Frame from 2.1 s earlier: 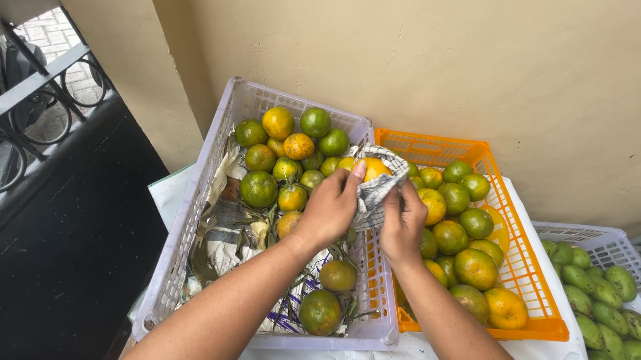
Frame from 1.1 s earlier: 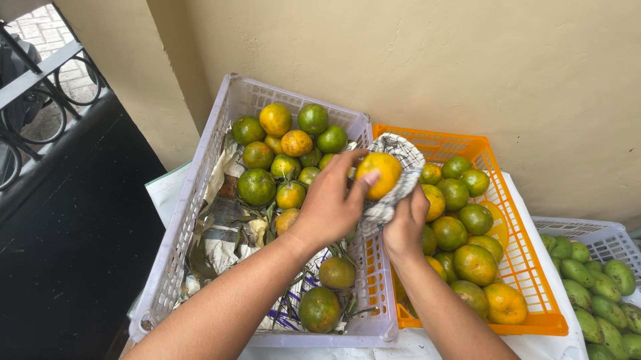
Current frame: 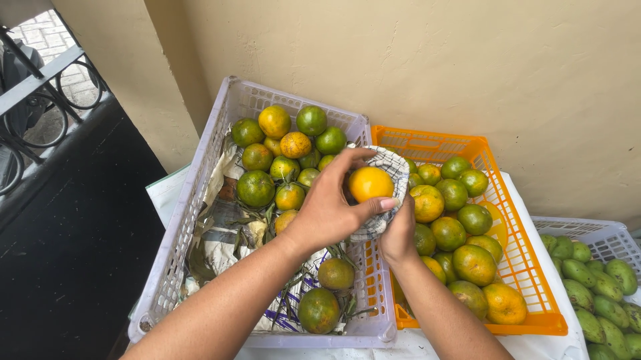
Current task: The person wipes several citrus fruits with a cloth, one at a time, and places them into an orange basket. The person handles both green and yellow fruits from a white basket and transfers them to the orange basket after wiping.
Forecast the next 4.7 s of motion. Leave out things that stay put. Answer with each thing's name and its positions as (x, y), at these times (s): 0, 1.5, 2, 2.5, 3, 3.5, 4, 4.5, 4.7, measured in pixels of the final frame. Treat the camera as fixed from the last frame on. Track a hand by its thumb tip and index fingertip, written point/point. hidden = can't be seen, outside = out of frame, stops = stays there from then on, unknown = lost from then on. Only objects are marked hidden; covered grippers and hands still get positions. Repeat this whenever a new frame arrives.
yellow citrus fruit: (371, 185) (366, 180) (351, 172) (365, 167) (360, 164) (379, 184) (374, 180) (378, 186) (371, 186)
white checkered cloth: (391, 192) (377, 193) (366, 189) (374, 188) (375, 180) (390, 197) (384, 190) (383, 204) (379, 204)
left hand: (395, 197)/(374, 150) (383, 180)/(361, 162) (332, 144)/(344, 154) (377, 174)/(353, 153) (351, 150)/(357, 149) (385, 193)/(371, 150) (368, 187)/(377, 157) (373, 183)/(366, 171) (367, 173)/(365, 166)
right hand: (400, 185)/(371, 184) (393, 185)/(371, 165) (377, 178)/(359, 188) (388, 187)/(370, 164) (380, 188)/(391, 150) (414, 180)/(396, 162) (392, 179)/(396, 155) (403, 175)/(389, 162) (385, 176)/(388, 153)

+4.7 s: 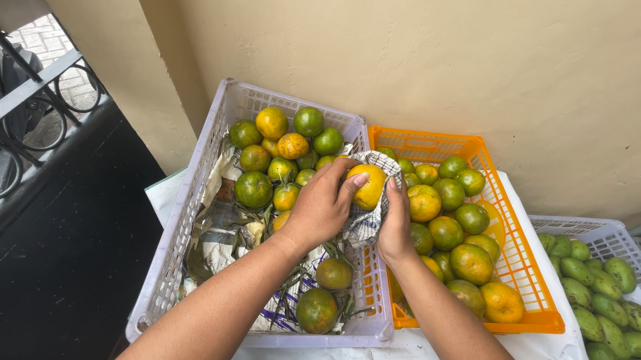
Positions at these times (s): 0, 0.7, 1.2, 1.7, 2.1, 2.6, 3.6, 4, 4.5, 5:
yellow citrus fruit: (367, 186) (373, 184) (354, 170) (374, 178) (361, 180) (368, 176) (360, 180) (377, 179) (362, 183) (330, 150)
white checkered cloth: (375, 204) (372, 214) (371, 184) (374, 201) (365, 194) (364, 199) (360, 199) (371, 200) (359, 205) (351, 197)
left hand: (363, 173)/(361, 166) (374, 200)/(367, 157) (369, 172)/(348, 147) (367, 186)/(357, 152) (358, 162)/(359, 167) (365, 173)/(352, 155) (355, 158)/(354, 170) (370, 186)/(365, 172) (357, 159)/(366, 179) (320, 135)/(326, 143)
right hand: (380, 176)/(384, 153) (401, 171)/(396, 164) (373, 184)/(378, 153) (401, 188)/(394, 163) (361, 191)/(368, 166) (381, 185)/(383, 156) (366, 191)/(377, 156) (405, 187)/(394, 165) (378, 183)/(376, 161) (368, 181)/(372, 170)

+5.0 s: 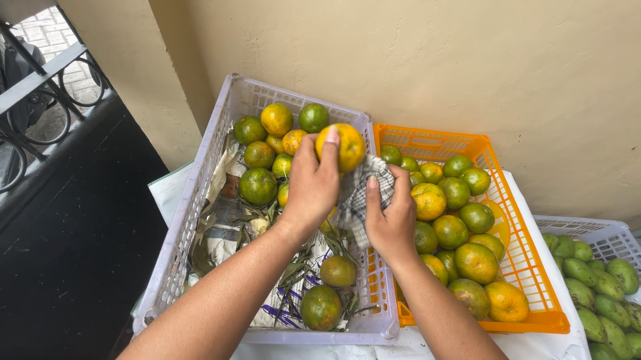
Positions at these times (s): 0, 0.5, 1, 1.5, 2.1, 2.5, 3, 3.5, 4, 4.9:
yellow citrus fruit: (340, 147) (339, 147) (365, 165) (378, 174) (405, 164) (454, 163) (443, 166) (445, 167) (445, 169) (447, 173)
white checkered cloth: (361, 195) (348, 199) (333, 203) stops
left hand: (331, 132)/(336, 140) (320, 132)/(322, 129) (345, 147)/(355, 137) (356, 161)/(359, 157) (387, 198)/(384, 163) (394, 211)/(394, 188) (441, 195)/(440, 176) (398, 189)/(395, 174) (290, 186)/(282, 169) (256, 199)/(255, 181)
right hand: (378, 179)/(381, 168) (365, 198)/(353, 177) (379, 183)/(385, 151) (385, 176)/(390, 152) (408, 164)/(421, 147) (448, 165)/(469, 152) (467, 167)/(472, 155) (444, 175)/(448, 170) (415, 170)/(412, 162) (258, 221)/(263, 174)

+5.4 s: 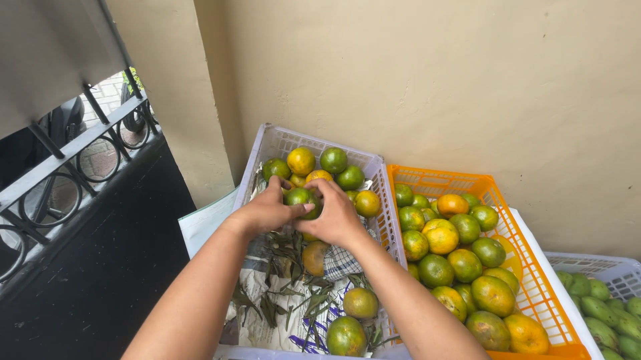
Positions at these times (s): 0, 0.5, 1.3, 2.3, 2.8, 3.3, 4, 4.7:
white checkered cloth: (346, 252) (345, 246) (354, 226) (390, 208) (394, 198) (388, 220) (382, 227) (382, 224)
large green citrus fruit: (301, 203) (299, 198) (331, 173) (371, 205) (363, 202) (374, 210) (364, 203) (372, 205)
left hand: (306, 204)/(287, 191) (312, 194)/(297, 183) (351, 183)/(323, 161) (390, 203)/(361, 185) (379, 193)/(353, 187) (389, 200)/(368, 191) (373, 186)/(355, 185) (386, 196)/(379, 179)
right hand: (290, 222)/(305, 187) (343, 250)/(348, 224) (363, 222)/(357, 222) (414, 194)/(400, 206) (400, 224)/(388, 195) (409, 198)/(410, 179) (390, 210)/(392, 203) (384, 220)/(386, 186)

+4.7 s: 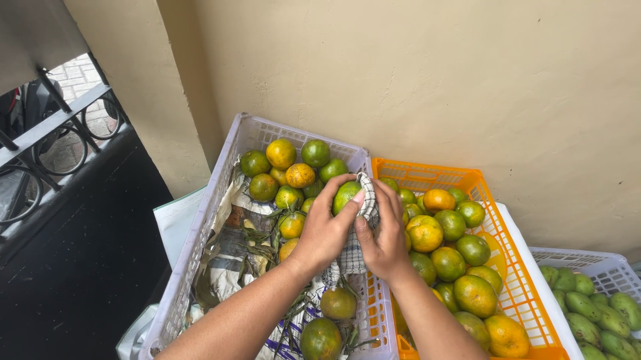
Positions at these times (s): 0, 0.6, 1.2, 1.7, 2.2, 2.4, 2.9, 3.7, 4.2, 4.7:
white checkered cloth: (361, 220) (357, 227) (351, 222) (364, 236) (366, 235) (359, 233) (372, 235) (356, 234) (375, 238) (359, 218)
large green citrus fruit: (350, 200) (346, 196) (339, 191) (357, 202) (357, 207) (349, 200) (362, 205) (342, 203) (364, 211) (351, 194)
left hand: (362, 192)/(358, 173) (359, 185)/(337, 176) (334, 179)/(330, 177) (347, 188)/(347, 177) (375, 199)/(361, 190) (335, 175)/(337, 190) (348, 186)/(356, 190) (341, 185)/(343, 187) (366, 211)/(373, 183) (334, 181)/(348, 170)
right hand: (361, 217)/(365, 180) (360, 209)/(365, 172) (346, 215)/(356, 178) (393, 197)/(369, 182) (392, 203)/(373, 176) (368, 210)/(367, 176) (397, 205)/(376, 179) (363, 212)/(354, 180) (383, 196)/(378, 190) (371, 208)/(372, 176)

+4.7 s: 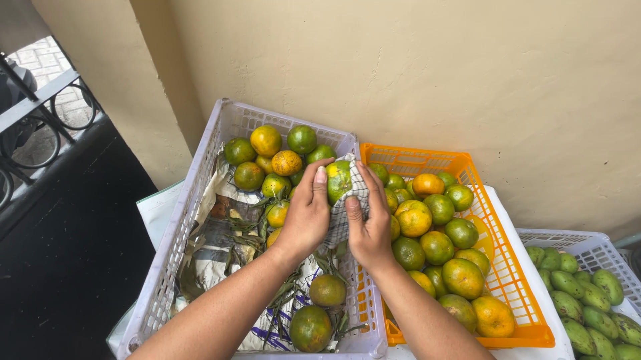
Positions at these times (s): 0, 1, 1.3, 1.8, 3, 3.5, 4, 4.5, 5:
white checkered cloth: (346, 205) (352, 200) (348, 192) (347, 196) (345, 221) (349, 226) (344, 207) (345, 226) (350, 226)
large green citrus fruit: (337, 181) (334, 185) (335, 194) (335, 187) (344, 194) (345, 200) (328, 181) (335, 185) (344, 196)
left hand: (319, 168)/(333, 156) (314, 161)/(322, 172) (346, 175)/(346, 179) (343, 173)/(334, 169) (338, 168)/(337, 178) (333, 175)/(335, 189) (318, 162)/(322, 161) (336, 168)/(335, 169) (352, 183)/(348, 173)
right hand: (357, 195)/(358, 161) (360, 195)/(357, 169) (370, 205)/(353, 166) (347, 200)/(353, 165) (373, 189)/(356, 169) (369, 186)/(349, 180) (345, 196)/(347, 170) (352, 196)/(346, 169) (380, 187)/(363, 178)

